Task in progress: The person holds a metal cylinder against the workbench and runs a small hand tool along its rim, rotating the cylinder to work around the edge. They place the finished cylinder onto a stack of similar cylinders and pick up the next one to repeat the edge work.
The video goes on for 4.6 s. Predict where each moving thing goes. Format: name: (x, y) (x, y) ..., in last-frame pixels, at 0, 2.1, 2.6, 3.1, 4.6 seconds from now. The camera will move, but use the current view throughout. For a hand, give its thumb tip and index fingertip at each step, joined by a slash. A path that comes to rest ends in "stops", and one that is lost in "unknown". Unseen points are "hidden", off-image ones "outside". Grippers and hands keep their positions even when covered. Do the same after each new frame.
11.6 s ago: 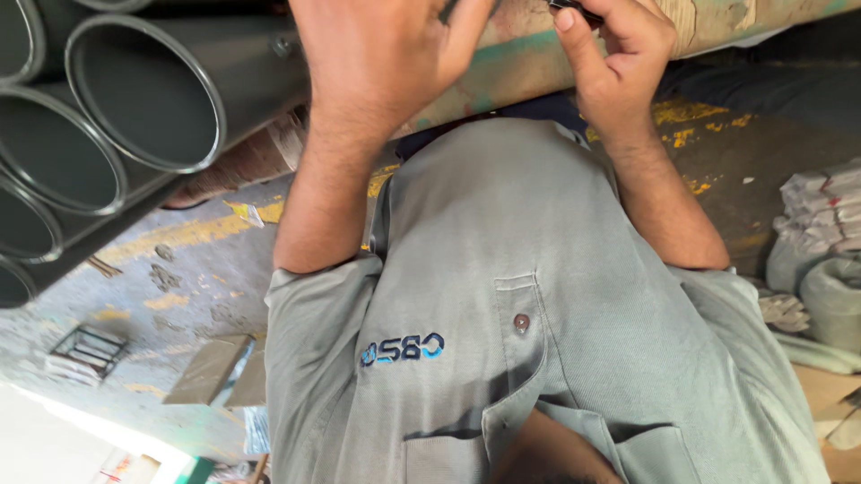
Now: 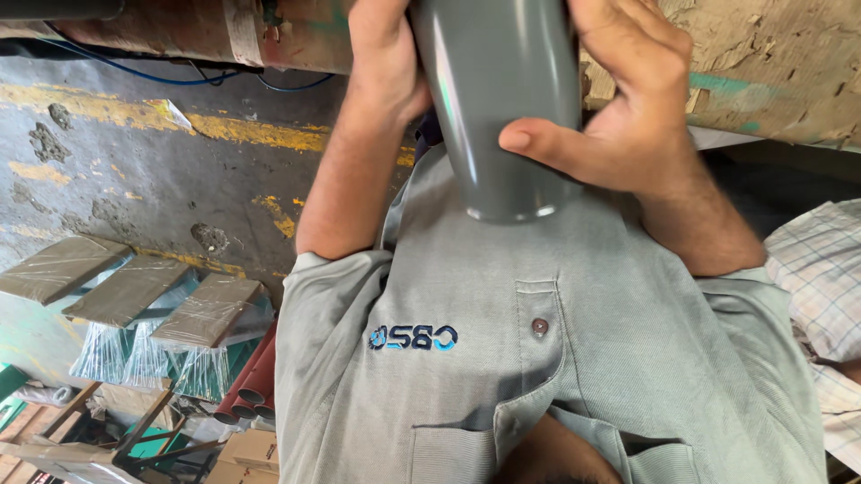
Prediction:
grey metal cylinder: (500, 94) hidden hidden hidden outside
small black and silver hand tool: hidden (579, 13) (595, 19) (595, 18) (648, 67)
right hand: (508, 139)/outside (581, 27)/(589, 12) (574, 14)/(581, 5) (571, 1)/outside (584, 68)/(619, 15)

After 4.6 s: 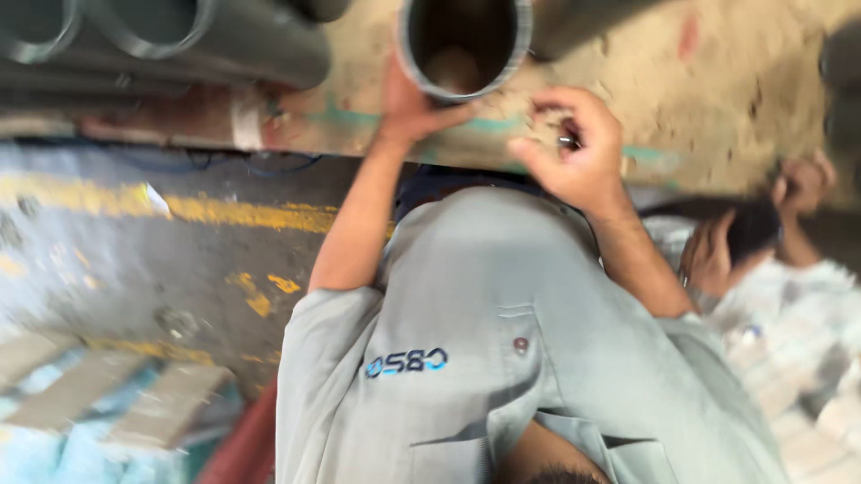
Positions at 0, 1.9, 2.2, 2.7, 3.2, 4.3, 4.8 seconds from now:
grey metal cylinder: hidden (537, 48) (474, 97) (472, 102) stops
small black and silver hand tool: (569, 138) hidden (578, 129) (553, 113) (554, 111) (576, 125) (572, 125)
left hand: (492, 103)/outside (579, 82)/(551, 36) (511, 123)/(492, 98) (510, 125)/(488, 111) (508, 123)/(480, 99) (513, 123)/(488, 104) (516, 125)/(490, 106)

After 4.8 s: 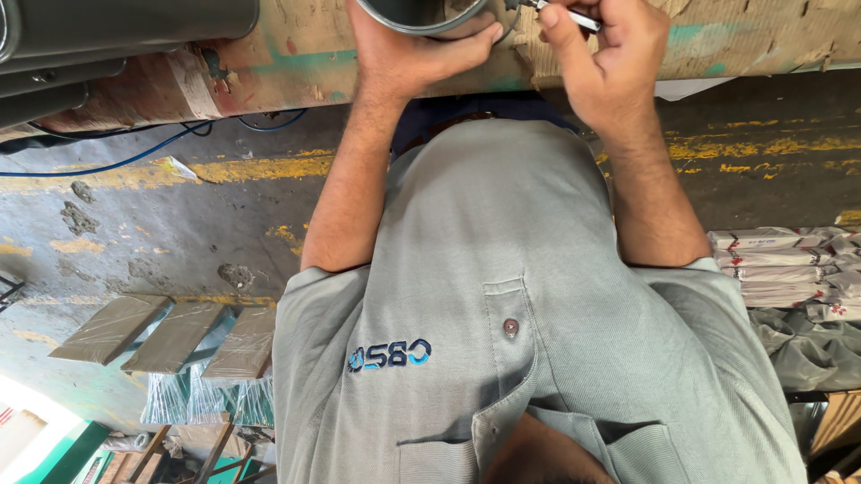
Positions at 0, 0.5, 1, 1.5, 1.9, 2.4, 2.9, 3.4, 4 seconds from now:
grey metal cylinder: (435, 15) (438, 16) (438, 12) (436, 8) (438, 7) (440, 3) hidden hidden (398, 5)
small black and silver hand tool: (568, 15) (563, 13) (559, 9) (560, 6) (555, 1) outside outside outside (492, 10)
right hand: (550, 13)/(557, 13) (568, 16)/(581, 23) (578, 8)/(587, 27) (580, 9)/(589, 23) (581, 11)/(592, 16) (569, 17)/(582, 4) outside/(569, 14) outside/(556, 5) (490, 22)/outside

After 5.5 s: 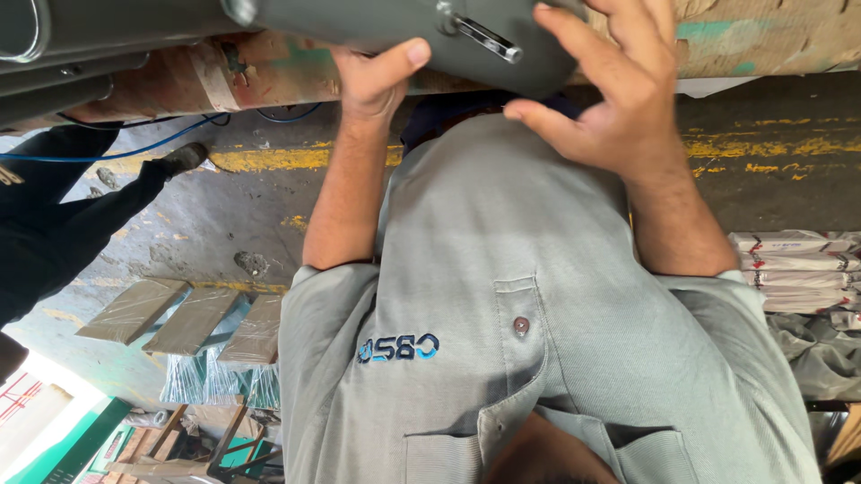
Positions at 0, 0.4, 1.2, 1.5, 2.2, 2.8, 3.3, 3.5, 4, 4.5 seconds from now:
grey metal cylinder: (424, 30) (506, 109) (455, 81) (386, 74) (391, 53) (409, 93) (431, 97) (469, 88) (467, 72) (531, 61)
small black and silver hand tool: (487, 39) (471, 80) (437, 167) (540, 166) (589, 113) (470, 234) (517, 238) (666, 92) outside hidden
left hand: (417, 45)/(398, 11) (348, 16)/(386, 8) (374, 112)/(396, 54) (461, 135)/(439, 130) (479, 107)/(462, 98) (420, 161)/(401, 83) (432, 187)/(425, 123) (444, 169)/(439, 123) (488, 186)/(457, 134) (395, 73)/outside
right hand: (513, 113)/(552, 22) (561, 228)/(610, 132) (604, 210)/(588, 141) (573, 179)/(581, 82) (557, 153)/(582, 49) (580, 150)/(598, 125) (581, 154)/(635, 112) (598, 176)/(697, 48) (648, 183)/(713, 10) (668, 187)/(717, 15)

